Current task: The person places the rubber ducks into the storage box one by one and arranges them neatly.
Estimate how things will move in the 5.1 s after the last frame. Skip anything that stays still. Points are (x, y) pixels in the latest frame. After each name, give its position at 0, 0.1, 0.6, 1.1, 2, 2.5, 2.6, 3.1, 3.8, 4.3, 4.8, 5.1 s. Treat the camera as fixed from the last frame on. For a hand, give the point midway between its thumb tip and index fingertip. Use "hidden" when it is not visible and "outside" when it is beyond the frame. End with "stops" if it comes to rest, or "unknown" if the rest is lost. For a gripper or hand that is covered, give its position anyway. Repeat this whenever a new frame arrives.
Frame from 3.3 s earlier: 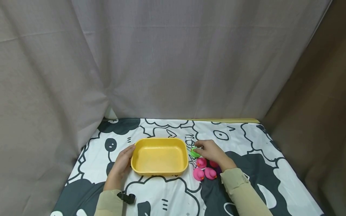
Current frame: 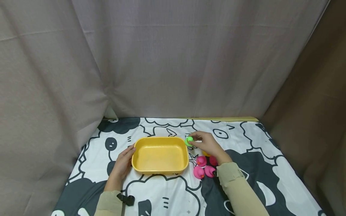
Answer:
green rubber duck: (189, 141) (187, 141) (177, 141) (163, 142) (151, 146) (148, 152) stops
right hand: (194, 139) (192, 139) (181, 139) (167, 140) (156, 144) (153, 150) (152, 150) (152, 150) (151, 149) (152, 146) (156, 140) (166, 136)

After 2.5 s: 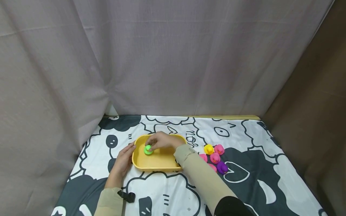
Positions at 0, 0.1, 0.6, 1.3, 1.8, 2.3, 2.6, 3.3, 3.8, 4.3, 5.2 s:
right hand: (153, 148) (153, 148) (152, 148) (152, 147) (153, 144) (156, 138) (166, 134) (195, 134) (212, 141) (215, 147) (215, 148)

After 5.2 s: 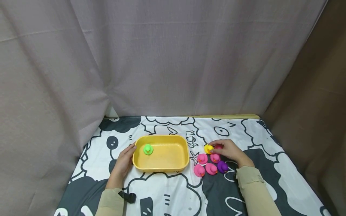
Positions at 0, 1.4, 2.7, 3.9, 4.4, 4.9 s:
yellow rubber duck: (209, 149) (197, 137) (167, 140) (159, 148) stops
right hand: (215, 148) (203, 135) (174, 138) (165, 147) stops

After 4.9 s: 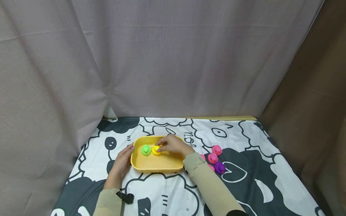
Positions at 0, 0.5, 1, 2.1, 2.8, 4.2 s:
right hand: (162, 148) (163, 148) (165, 143) (186, 137) (217, 139) (223, 148)

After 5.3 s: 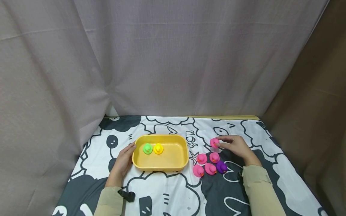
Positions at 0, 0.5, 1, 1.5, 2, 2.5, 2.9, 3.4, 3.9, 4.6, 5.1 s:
pink rubber duck: (215, 143) (205, 139) (190, 137) (178, 140) (171, 143) (168, 143) (168, 146) stops
right hand: (221, 141) (212, 137) (197, 135) (184, 138) (177, 140) (174, 140) (173, 144) (174, 146) (174, 144) (173, 142) (174, 140)

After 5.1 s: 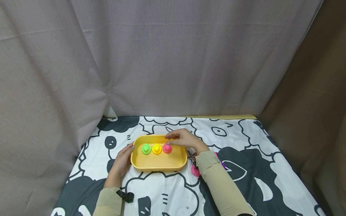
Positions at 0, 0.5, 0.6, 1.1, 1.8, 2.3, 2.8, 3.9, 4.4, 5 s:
pink rubber duck: (215, 155) (215, 155) (215, 155) (215, 155) (215, 155) (215, 155) (212, 157) (211, 157) (207, 152) (200, 146)
right hand: (172, 140) (178, 136) (180, 135) (193, 134) (215, 144) (218, 155) (217, 155) (217, 155) (214, 151) (206, 145)

